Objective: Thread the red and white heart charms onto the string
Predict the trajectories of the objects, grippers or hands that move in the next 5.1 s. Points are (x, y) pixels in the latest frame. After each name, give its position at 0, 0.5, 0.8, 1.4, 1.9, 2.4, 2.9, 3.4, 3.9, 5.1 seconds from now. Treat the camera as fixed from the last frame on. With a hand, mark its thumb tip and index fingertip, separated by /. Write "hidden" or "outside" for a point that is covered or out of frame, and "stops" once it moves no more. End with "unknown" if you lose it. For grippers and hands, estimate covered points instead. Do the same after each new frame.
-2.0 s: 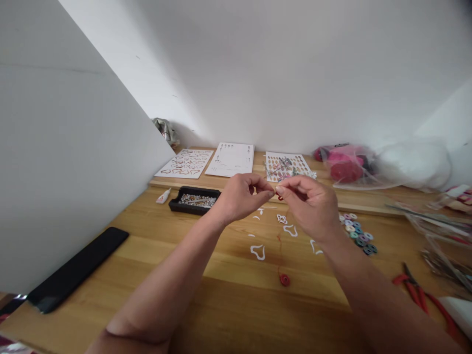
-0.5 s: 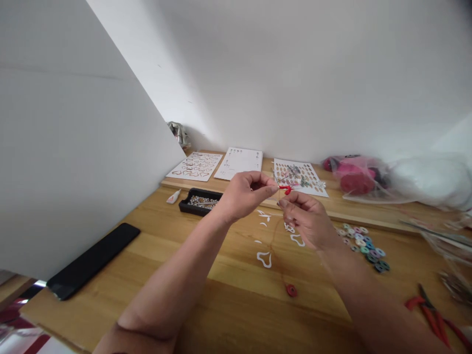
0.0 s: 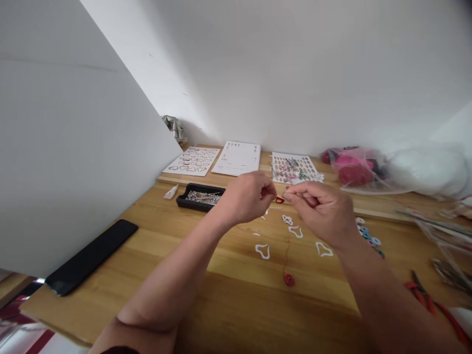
red and white heart charm: (279, 200) (288, 197) (276, 181) (288, 209) (277, 179) (280, 207) (283, 184) (276, 187) (291, 206) (287, 208)
thin red thread: (288, 236) (280, 236) (273, 228) (287, 234) (275, 232) (290, 240) (279, 233) (282, 235) (286, 238) (285, 239)
left hand: (270, 194)/(273, 198) (282, 192)/(277, 195) (270, 180)/(268, 182) (281, 201)/(282, 207) (270, 179)/(269, 181) (277, 196)/(279, 204) (277, 183)/(272, 185) (264, 184)/(271, 187) (284, 201)/(280, 202) (279, 203)/(278, 204)
right hand: (288, 195)/(285, 198) (283, 195)/(286, 197) (275, 196)/(279, 202) (287, 189)/(289, 195) (273, 199)/(277, 206) (287, 190)/(289, 196) (278, 196)/(283, 201) (283, 199)/(282, 205) (287, 191)/(289, 197) (286, 192)/(288, 199)

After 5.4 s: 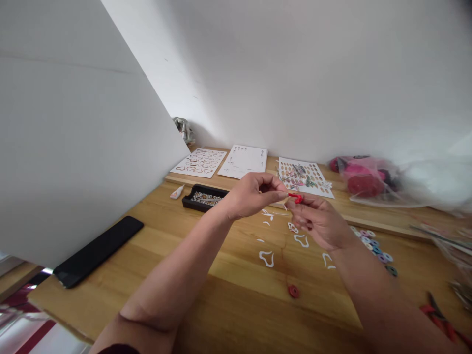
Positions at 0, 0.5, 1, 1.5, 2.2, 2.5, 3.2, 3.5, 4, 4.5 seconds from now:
red and white heart charm: (295, 197) (287, 197) (295, 213) (291, 184) (287, 192) (290, 197) (290, 198) (290, 198) (289, 199) (286, 189)
thin red thread: (285, 243) (287, 247) (300, 247) (287, 242) (282, 239) (270, 238) stops
left hand: (288, 195)/(284, 197) (276, 194)/(281, 198) (287, 206)/(288, 209) (285, 185)/(282, 185) (279, 190)/(280, 192) (285, 195)/(284, 197) (287, 195)/(285, 197) (287, 196)/(284, 198) (288, 197)/(287, 198) (282, 189)/(278, 190)
right hand: (288, 204)/(291, 206) (287, 205)/(292, 215) (297, 200)/(300, 204) (287, 204)/(292, 209) (293, 204)/(293, 182) (299, 199)/(297, 181) (298, 196)/(296, 181) (297, 194)/(294, 183) (295, 194)/(294, 184) (301, 190)/(297, 183)

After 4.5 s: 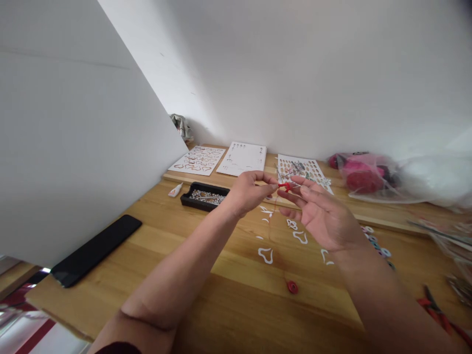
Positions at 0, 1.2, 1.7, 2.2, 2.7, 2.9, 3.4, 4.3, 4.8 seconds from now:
red and white heart charm: (285, 186) (293, 192) (294, 191) (304, 186) (314, 186) (311, 188) (307, 192) (302, 198) (297, 199)
thin red thread: (269, 234) (270, 233) (275, 233) (282, 235) (293, 237) (288, 239) (282, 250) (280, 255) (280, 258)
left hand: (280, 185)/(277, 186) (288, 193)/(285, 193) (288, 190)/(286, 194) (293, 181)/(291, 187) (314, 206)/(307, 206) (309, 205)/(301, 212) (303, 214)/(297, 220) (296, 217)/(289, 221) (300, 220)/(294, 223)
right hand: (300, 186)/(296, 180) (286, 192)/(290, 193) (287, 191)/(290, 187) (299, 185)/(308, 190) (316, 178)/(326, 187) (312, 180)/(322, 188) (305, 184)/(317, 188) (300, 189)/(308, 193) (294, 191)/(305, 196)

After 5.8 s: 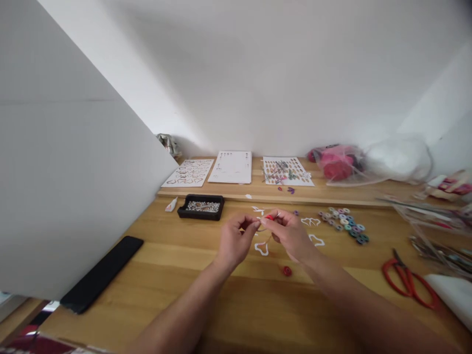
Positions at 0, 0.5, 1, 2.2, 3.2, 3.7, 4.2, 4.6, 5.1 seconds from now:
red and white heart charm: (266, 219) (271, 235) (271, 240) (274, 234) stops
thin red thread: (268, 239) (269, 256) (273, 258) (279, 257) stops
left hand: (259, 221)/(258, 226) (271, 232)/(262, 239) (270, 236)/(264, 241) (271, 235)/(269, 234) (276, 238)/(270, 237) (276, 236)/(271, 235) (278, 239)/(272, 236) (275, 236)/(271, 233) (279, 239)/(274, 236)
right hand: (261, 218)/(267, 225) (271, 233)/(273, 236) (271, 233)/(276, 238) (276, 228)/(282, 232) stops

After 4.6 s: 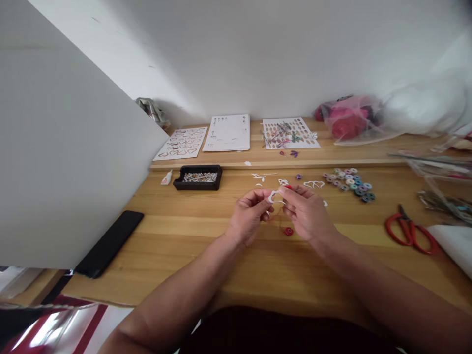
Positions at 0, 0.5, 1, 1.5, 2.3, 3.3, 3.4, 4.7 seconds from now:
left hand: (278, 199)/(273, 196) (282, 202)/(276, 200) (277, 201)/(275, 199) (275, 195)/(271, 200) (273, 202)/(274, 201) (275, 211)/(280, 206) (274, 202)/(274, 203) (277, 196)/(271, 200)
right hand: (278, 188)/(287, 193) (277, 189)/(287, 194) (277, 190)/(287, 193) (274, 192)/(281, 197) (277, 199)/(275, 187) (280, 201)/(281, 197) (280, 201)/(280, 196) (276, 193)/(283, 197)

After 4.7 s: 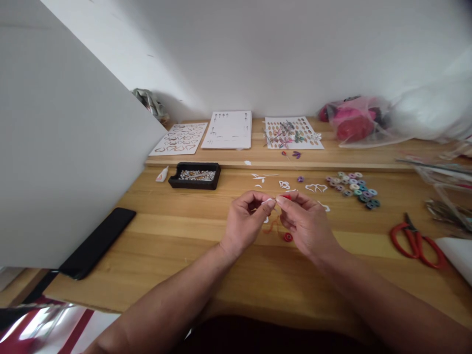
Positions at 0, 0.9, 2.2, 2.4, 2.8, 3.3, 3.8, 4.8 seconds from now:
red and white heart charm: (277, 200) (279, 199) (270, 197) (267, 195) (265, 193) (265, 192) (264, 193) (272, 205)
thin red thread: (275, 224) (278, 223) (273, 221) (271, 213) (267, 206) (267, 207) (268, 208) (292, 215)
left hand: (278, 201)/(272, 204) (280, 207)/(276, 203) (271, 197)/(266, 203) (268, 194)/(263, 200) (264, 192)/(260, 197) (265, 192)/(261, 197) (263, 192)/(260, 197) (271, 203)/(268, 206)
right hand: (277, 197)/(284, 201) (284, 192)/(289, 196) (274, 200)/(276, 197) (271, 203)/(275, 204) (266, 206)/(272, 213) (265, 207)/(271, 214) (271, 210)/(273, 217) (286, 194)/(285, 197)

